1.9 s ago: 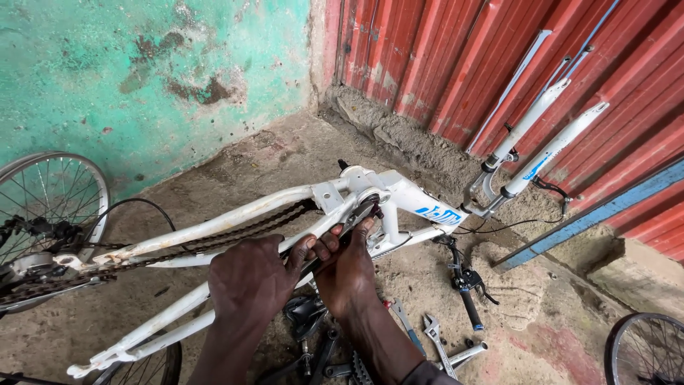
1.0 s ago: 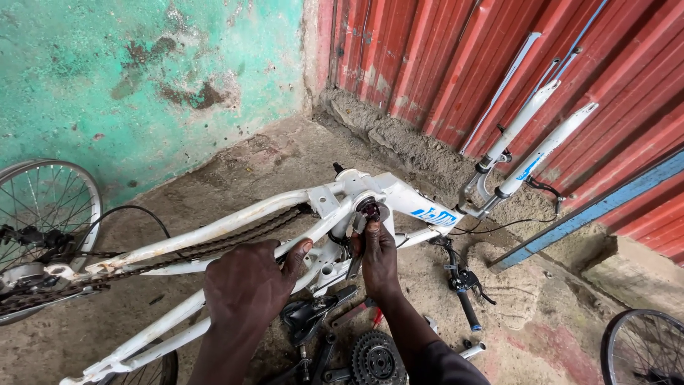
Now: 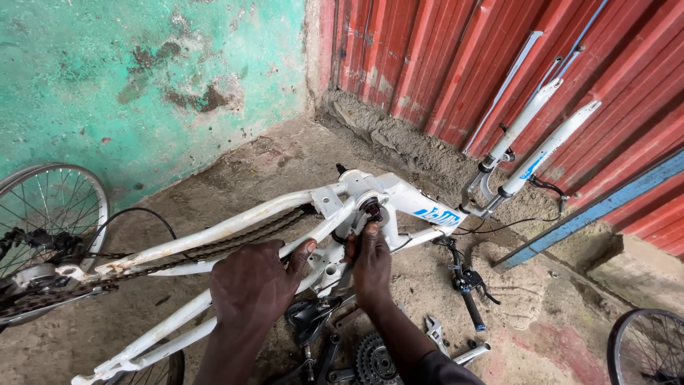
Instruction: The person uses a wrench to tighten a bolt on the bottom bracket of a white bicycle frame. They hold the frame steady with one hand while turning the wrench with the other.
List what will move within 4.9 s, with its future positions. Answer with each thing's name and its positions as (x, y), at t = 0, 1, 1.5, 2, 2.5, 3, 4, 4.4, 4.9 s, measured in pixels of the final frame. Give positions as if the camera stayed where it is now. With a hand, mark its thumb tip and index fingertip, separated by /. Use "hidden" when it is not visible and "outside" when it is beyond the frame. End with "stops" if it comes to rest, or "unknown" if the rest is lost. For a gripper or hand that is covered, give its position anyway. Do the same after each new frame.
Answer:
large adjustable wrench: (355, 235) (360, 234) (373, 234) (348, 234) (372, 235) (345, 230) (366, 237) (343, 233) (361, 236)
right hand: (376, 225)/(353, 245) (377, 226)/(357, 244) (377, 218)/(360, 227) (377, 226)/(345, 241) (376, 219)/(360, 228) (372, 224)/(341, 237) (376, 224)/(358, 231) (369, 228)/(338, 238) (375, 224)/(359, 236)

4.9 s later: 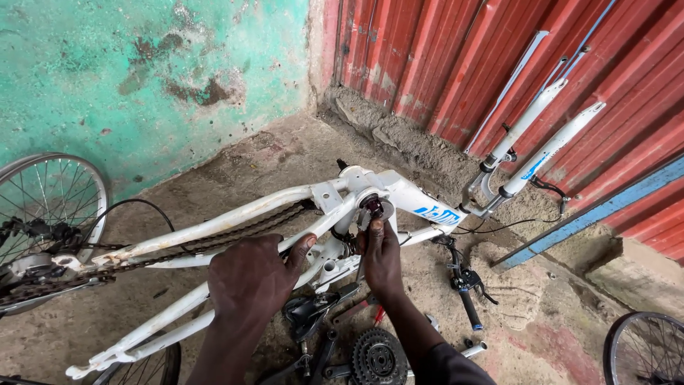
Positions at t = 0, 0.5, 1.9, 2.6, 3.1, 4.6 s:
large adjustable wrench: (362, 233) (362, 235) (373, 234) (374, 234) (362, 236) (371, 254)
left hand: (308, 242)/(262, 273) (308, 243)/(264, 274) (310, 246)/(263, 278) (312, 246)/(265, 275) (309, 243)/(264, 278) (307, 238)/(274, 242)
right hand: (377, 222)/(359, 233) (376, 221)/(358, 229) (380, 218)/(362, 224) (379, 217)/(364, 228) (377, 218)/(363, 231) (392, 230)/(370, 248)

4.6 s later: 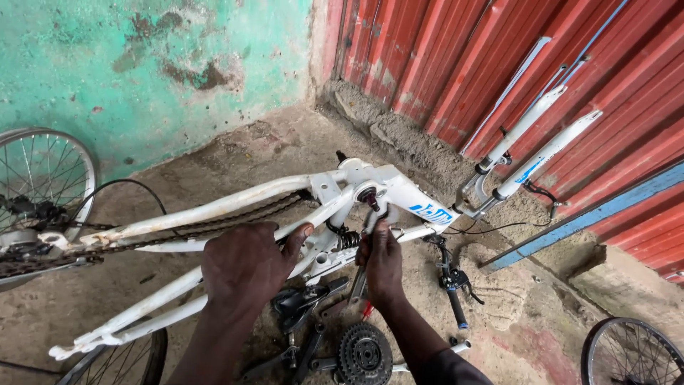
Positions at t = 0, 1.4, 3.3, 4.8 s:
large adjustable wrench: (366, 246) (351, 230) hidden (307, 368)
left hand: (303, 227)/(268, 230) (306, 235)/(259, 261) (306, 223)/(268, 242) (301, 229)/(264, 250)
right hand: (388, 222)/(365, 240) (370, 213)/(355, 224) unknown

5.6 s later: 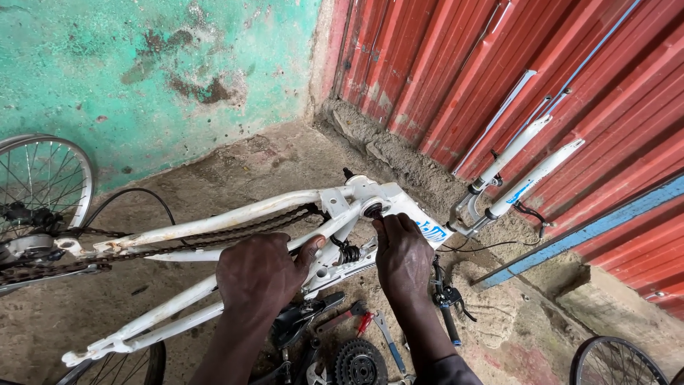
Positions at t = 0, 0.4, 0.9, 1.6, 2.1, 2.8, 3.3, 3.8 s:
left hand: (321, 243)/(272, 270) (319, 244)/(270, 276) (314, 241)/(277, 258) stops
right hand: (376, 220)/(384, 236) (385, 218)/(383, 232) (389, 218)/(380, 231) (386, 218)/(368, 238) (388, 218)/(369, 241) (374, 221)/(384, 238) (389, 216)/(375, 233) (391, 217)/(380, 230)

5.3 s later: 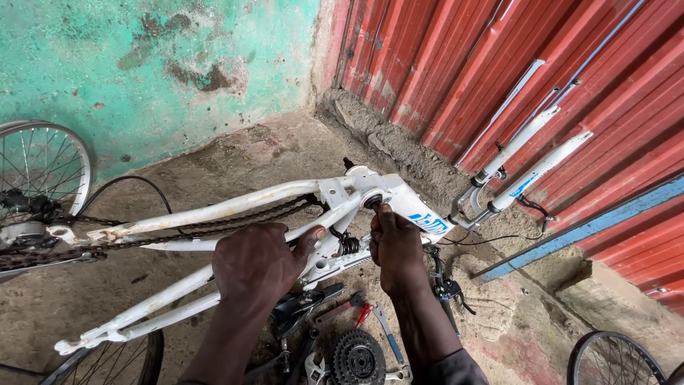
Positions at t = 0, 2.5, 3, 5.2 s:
large adjustable wrench: (314, 370) hidden (443, 227) (383, 237)

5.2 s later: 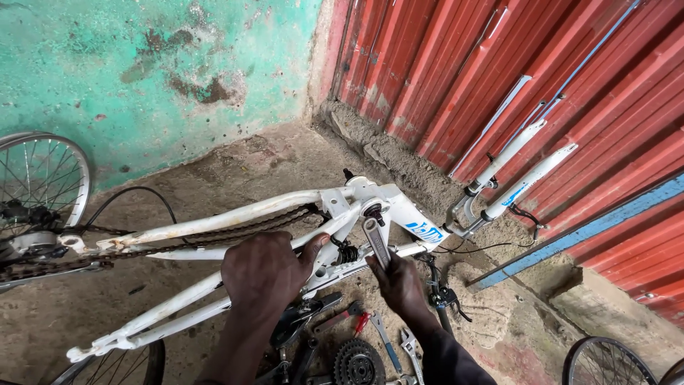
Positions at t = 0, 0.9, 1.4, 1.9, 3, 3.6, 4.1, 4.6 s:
large adjustable wrench: (379, 248) (392, 261) (347, 266) (382, 275) (300, 359) stops
right hand: (371, 262)/(377, 273) (378, 276)/(376, 278) (365, 244)/(360, 251) (362, 278)/(355, 287) (382, 214)/(382, 232) (385, 216)/(381, 233) (377, 217)/(384, 231) (387, 216)/(374, 235)

